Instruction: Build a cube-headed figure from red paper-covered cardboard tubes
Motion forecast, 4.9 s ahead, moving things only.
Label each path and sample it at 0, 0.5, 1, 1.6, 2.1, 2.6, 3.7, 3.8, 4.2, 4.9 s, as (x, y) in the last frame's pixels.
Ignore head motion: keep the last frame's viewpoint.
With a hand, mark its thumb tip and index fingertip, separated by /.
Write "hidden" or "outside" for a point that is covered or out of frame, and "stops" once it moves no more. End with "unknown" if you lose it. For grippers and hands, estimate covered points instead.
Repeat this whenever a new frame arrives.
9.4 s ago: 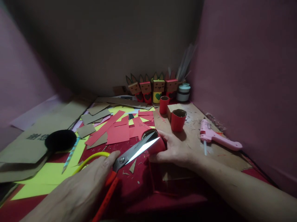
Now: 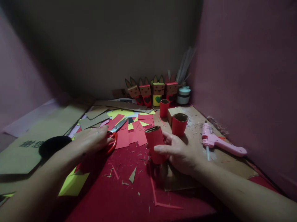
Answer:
red paper-covered cardboard tube: (156, 145) (154, 140) (157, 139) (158, 146) (155, 150) (153, 159) (152, 142) (151, 140) (151, 138) (148, 115)
left hand: (110, 135)/(109, 134) (146, 133)/(141, 136) (149, 138)/(151, 139) (145, 153)/(151, 142) (147, 153)/(147, 156) (148, 147)/(147, 155) (145, 139)/(143, 139) (144, 138)/(141, 139) (142, 134)/(138, 141) (143, 116)/(141, 118)
right hand: (154, 150)/(150, 134) (161, 129)/(143, 147) (148, 157)/(150, 125) (154, 165)/(149, 149) (149, 170)/(150, 155) (149, 180)/(144, 161) (160, 137)/(149, 153) (161, 132)/(147, 147) (149, 151)/(148, 141) (146, 176)/(145, 176)

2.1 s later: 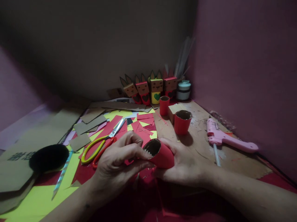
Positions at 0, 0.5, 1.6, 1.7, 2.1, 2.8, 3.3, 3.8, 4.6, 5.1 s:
red paper-covered cardboard tube: (159, 154) (157, 165) (155, 145) (153, 143) (153, 140) (148, 116) (161, 114) (160, 114) (160, 111) (160, 111)
left hand: (149, 159)/(150, 163) (151, 152)/(150, 160) (146, 142)/(144, 143) (145, 141)/(142, 143) (142, 137)/(138, 145) (143, 117)/(140, 119) (159, 114)/(161, 109) (173, 121)/(162, 112) (158, 119)/(157, 111) (153, 91)/(149, 98)
right hand: (154, 178)/(153, 160) (154, 189)/(147, 167) (163, 140)/(152, 158) (164, 135)/(149, 151) (152, 155)/(150, 143) (151, 184)/(149, 184) (152, 185)/(144, 182) stops

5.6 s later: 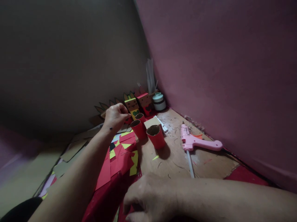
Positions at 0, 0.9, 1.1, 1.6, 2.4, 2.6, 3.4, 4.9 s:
red paper-covered cardboard tube: (138, 129) (138, 122) (139, 122) (142, 123) stops
red paper-covered cardboard tube: (141, 118) (141, 116) (142, 115) (143, 114) stops
left hand: (131, 116)/(130, 113) (136, 115)/(136, 116) (136, 116)/(138, 117) (142, 117)/(141, 118) (137, 112)/(140, 112) (130, 114)/(129, 117) (103, 162)/(103, 167) (107, 165)/(105, 161)
right hand: outside/(122, 218) outside outside outside outside outside (127, 199)/(148, 208) (127, 209)/(150, 212)

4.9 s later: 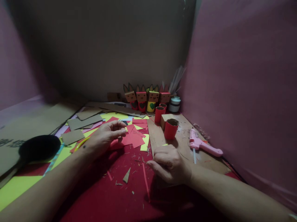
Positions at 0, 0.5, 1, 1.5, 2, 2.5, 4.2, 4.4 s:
left hand: (129, 132)/(126, 129) (129, 132)/(129, 129) (139, 172)/(155, 143) (140, 174)/(155, 144) (137, 177)/(156, 149) (141, 172)/(155, 149) unknown
right hand: (148, 164)/(164, 172) (148, 164)/(162, 173) (140, 165)/(135, 163) (139, 163)/(133, 168) (140, 164)/(136, 174) (137, 162)/(129, 168) (135, 158)/(124, 161) (136, 159)/(126, 164)

